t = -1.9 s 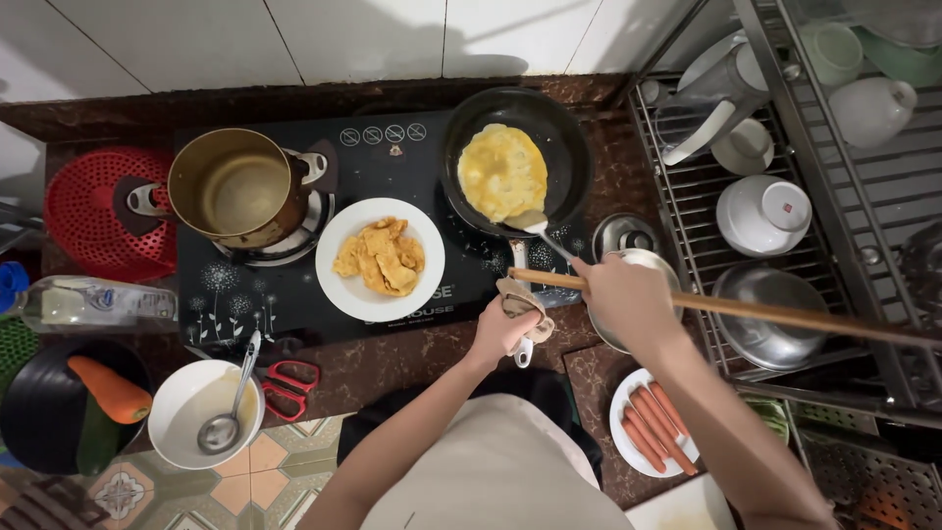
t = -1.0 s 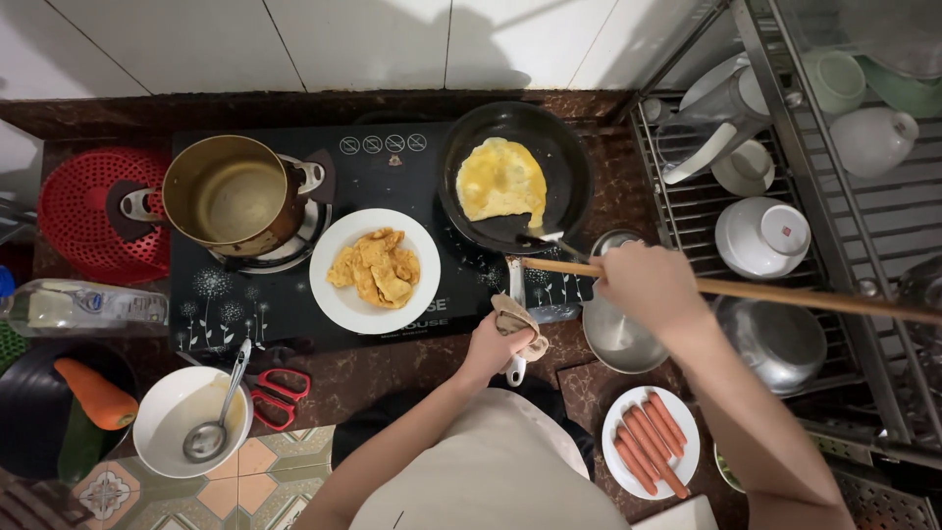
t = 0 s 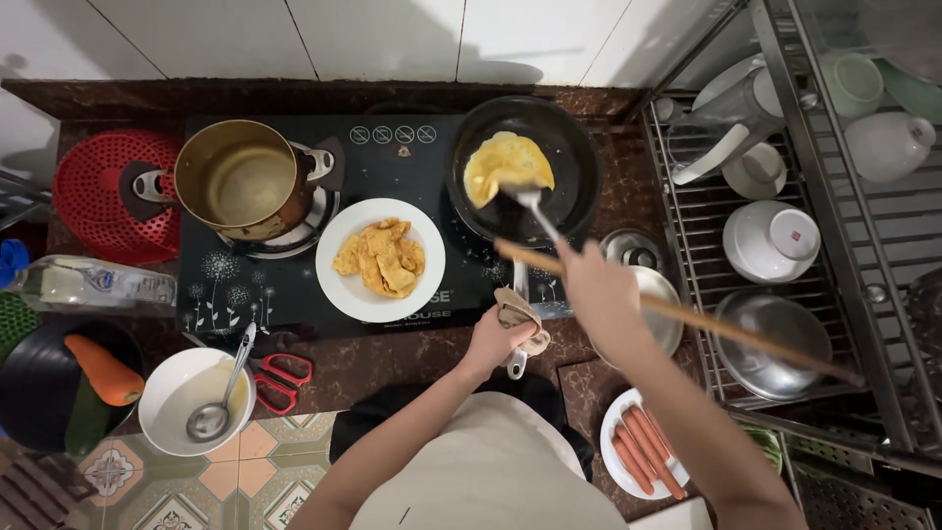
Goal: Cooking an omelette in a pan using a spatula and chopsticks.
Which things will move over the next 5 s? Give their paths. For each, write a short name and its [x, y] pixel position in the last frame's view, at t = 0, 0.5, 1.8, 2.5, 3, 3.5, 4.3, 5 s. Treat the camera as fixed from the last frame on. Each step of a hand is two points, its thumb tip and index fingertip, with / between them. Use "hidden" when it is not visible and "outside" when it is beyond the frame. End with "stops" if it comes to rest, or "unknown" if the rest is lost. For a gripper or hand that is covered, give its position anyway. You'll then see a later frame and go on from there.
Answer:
metal spatula: [546, 225] [545, 232] [561, 206] [544, 206] [556, 210] [555, 167] [548, 166] [538, 186]
long wooden chopsticks: [677, 312] [696, 298] [695, 273] [675, 274] [720, 254] [703, 243] [677, 222] [660, 252]
yellow omelette: [508, 165] [506, 159] [502, 156] [500, 153] [501, 148] [495, 137] [498, 148] [501, 138]
right hand: [570, 267]/[564, 240] [569, 267]/[563, 246] [589, 245]/[576, 215] [578, 244]/[559, 217] [580, 230]/[574, 221] [585, 205]/[569, 183] [572, 196]/[558, 181] [562, 221]/[553, 200]

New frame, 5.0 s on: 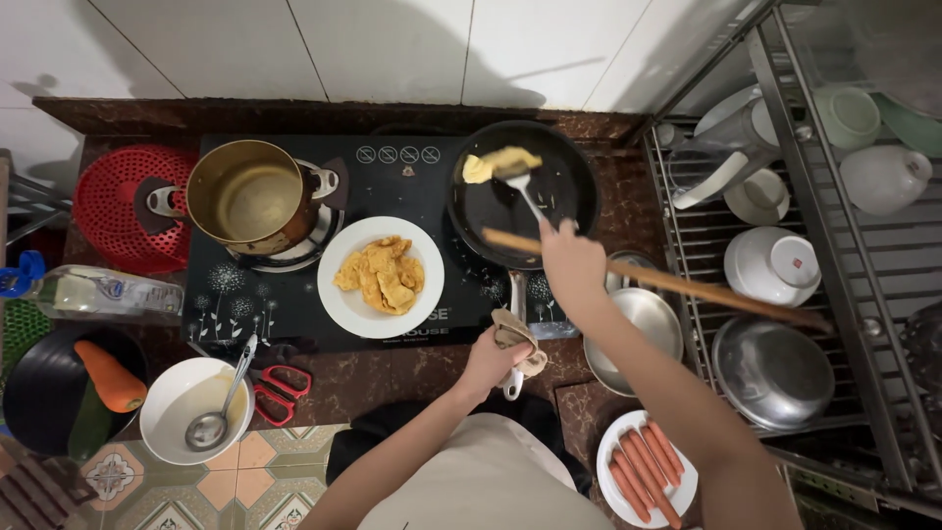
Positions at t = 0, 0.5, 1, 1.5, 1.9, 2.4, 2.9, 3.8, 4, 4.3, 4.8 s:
metal spatula: [536, 211] [529, 216] [537, 178] [552, 171] [563, 216] [522, 241] [550, 195] [576, 238] [608, 220] [614, 248] [573, 251]
long wooden chopsticks: [655, 278] [653, 276] [665, 216] [710, 191] [719, 245] [655, 302] [660, 268] [693, 300] [683, 282] [675, 285] [657, 304]
yellow omelette: [500, 163] [501, 163] [496, 166] [496, 199] [498, 205] [498, 196] [495, 181] [500, 221] [500, 221] [500, 221] [490, 219]
right hand: [559, 245]/[550, 224] [552, 244]/[544, 227] [559, 194]/[559, 194] [577, 185]/[569, 180] [581, 225]/[591, 231] [556, 275]/[537, 252] [568, 222]/[558, 209] [604, 263]/[596, 248] [639, 259]/[633, 253] [644, 276]/[642, 284] [615, 269]/[609, 270]

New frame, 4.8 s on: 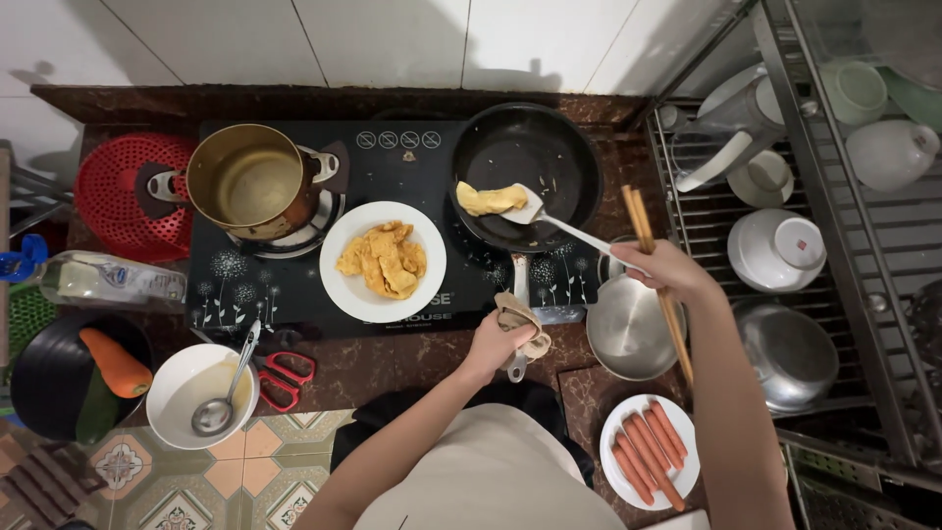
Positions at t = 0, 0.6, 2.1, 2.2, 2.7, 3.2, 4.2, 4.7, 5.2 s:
metal spatula: [574, 233] [552, 209] [549, 198] [553, 199] [481, 241] [444, 257] [633, 261] [662, 340] outside
long wooden chopsticks: [658, 284] [636, 278] [627, 284] [632, 284] [595, 275] [514, 234] [687, 363] [672, 474] outside
yellow omelette: [490, 199] [484, 178] [478, 165] [481, 163] [393, 243] [363, 264] stops
beige cloth: [521, 324] [523, 322] [523, 327] [523, 328] [526, 326] [529, 327] [484, 353] [436, 347] [422, 350]
left hand: [533, 328]/[525, 317] [534, 329]/[526, 318] [536, 332]/[529, 320] [535, 332]/[529, 321] [539, 335]/[529, 321] [542, 334]/[531, 320] [490, 350]/[481, 336] [459, 362]/[431, 337] [515, 326]/[518, 335]
right hand: [616, 249]/[610, 251] [596, 232]/[586, 240] [593, 220]/[578, 227] [599, 222]/[583, 229] [532, 245]/[526, 256] [481, 258]/[484, 261] [664, 313]/[653, 307] [668, 422]/[665, 406] outside

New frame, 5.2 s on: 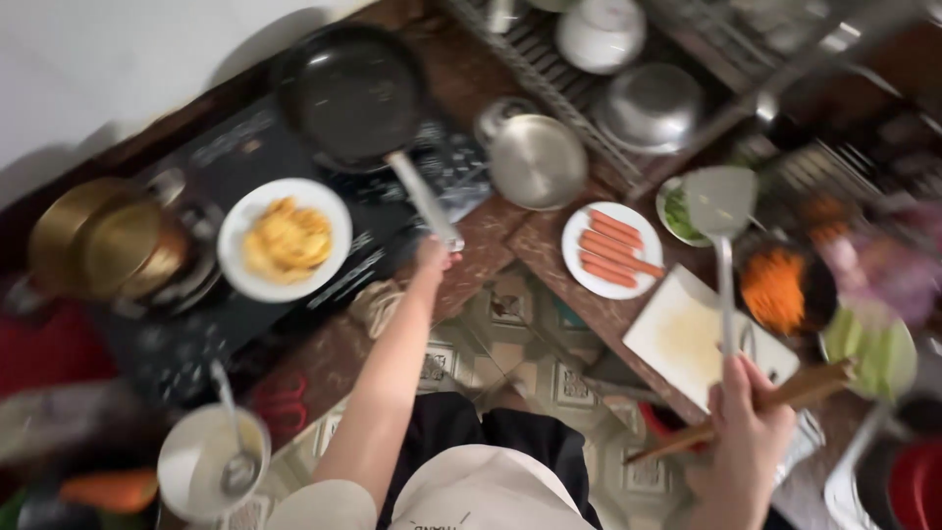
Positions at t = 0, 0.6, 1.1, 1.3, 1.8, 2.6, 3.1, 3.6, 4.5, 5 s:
metal spatula: [726, 287] outside [787, 409] [720, 357] [698, 341] [680, 342] stops
long wooden chopsticks: [740, 414] outside [793, 506] [720, 396] [685, 388] [761, 438] [712, 324] [615, 266] [637, 264] [664, 191]
clear oil bottle with blue cap: [33, 411] [33, 411] [33, 411] [33, 411] [33, 411] [33, 411] [33, 411] [15, 419] [132, 18] outside
left hand: [447, 234]/[455, 241] [428, 218]/[436, 218] [457, 251]/[469, 256] [469, 303]/[477, 304] [506, 324]/[514, 320] [663, 358]/[666, 351] outside [41, 391]/outside [182, 36]/outside outside
right hand: [730, 364]/[728, 355] outside [778, 467]/[770, 465] [712, 394]/[708, 397] [680, 396]/[690, 389] [753, 447]/[745, 426] [762, 263]/[719, 254] [669, 183]/[653, 159] [688, 195]/[644, 205] [664, 141]/[625, 153]

